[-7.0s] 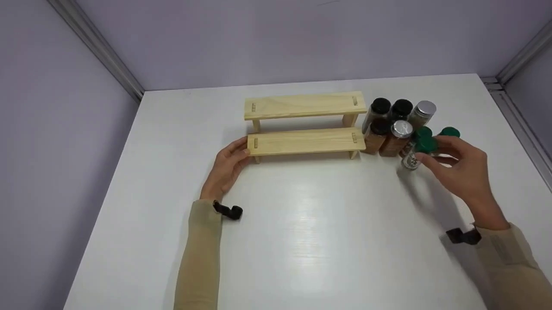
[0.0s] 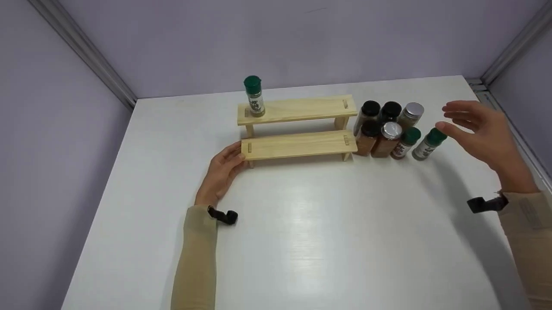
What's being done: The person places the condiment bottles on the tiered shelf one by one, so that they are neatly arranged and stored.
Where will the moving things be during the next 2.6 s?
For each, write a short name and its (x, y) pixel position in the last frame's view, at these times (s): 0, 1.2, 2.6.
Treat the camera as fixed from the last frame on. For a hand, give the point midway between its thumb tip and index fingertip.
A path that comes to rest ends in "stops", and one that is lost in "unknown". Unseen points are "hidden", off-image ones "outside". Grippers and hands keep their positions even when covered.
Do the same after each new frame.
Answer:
green-capped spice bottle: (429, 144) (429, 143) (438, 121)
right hand: (437, 117) (430, 139) (439, 113)

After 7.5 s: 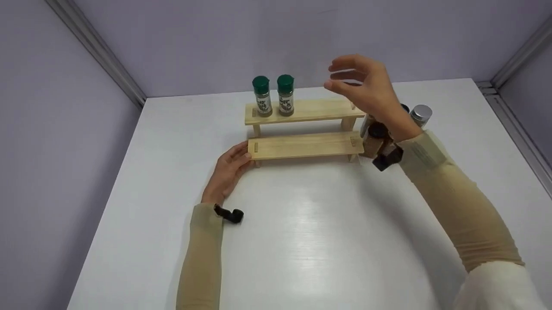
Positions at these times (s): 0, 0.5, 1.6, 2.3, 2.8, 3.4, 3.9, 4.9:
green-capped red spice bottle: hidden (411, 146) (411, 146) (413, 145) (413, 146) (429, 134) (428, 124) (387, 105)
right hand: (327, 76) (370, 91) (425, 129) (414, 139) (413, 139) (429, 128) (430, 115) (386, 94)

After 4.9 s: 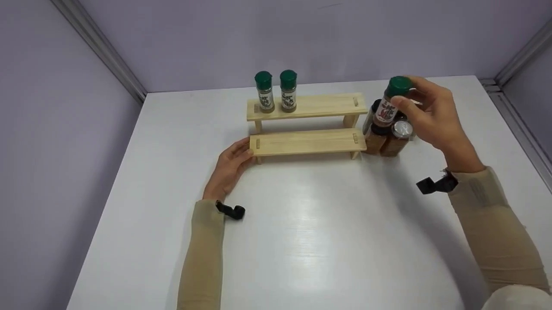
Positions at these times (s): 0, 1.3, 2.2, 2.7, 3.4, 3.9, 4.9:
green-capped red spice bottle: (392, 102) (325, 87) (317, 90) stops
right hand: (390, 91) (323, 79) (315, 80) (334, 76) (388, 89) (407, 108) (398, 131)

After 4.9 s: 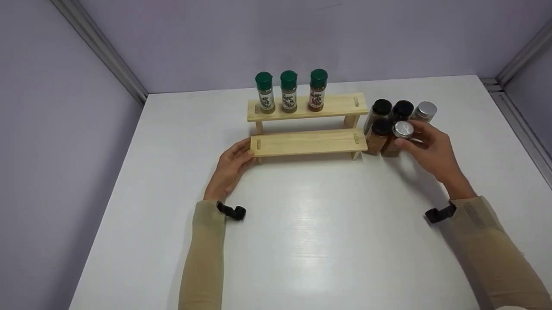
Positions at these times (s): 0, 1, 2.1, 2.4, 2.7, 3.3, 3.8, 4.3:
silver-lidded brown spice jar: (397, 139) (399, 138) (410, 107) (395, 99) (383, 93) (365, 84) (351, 83) (345, 86)
right hand: (399, 131) (401, 128) (415, 93) (400, 85) (386, 79) (365, 69) (349, 70) (344, 74)

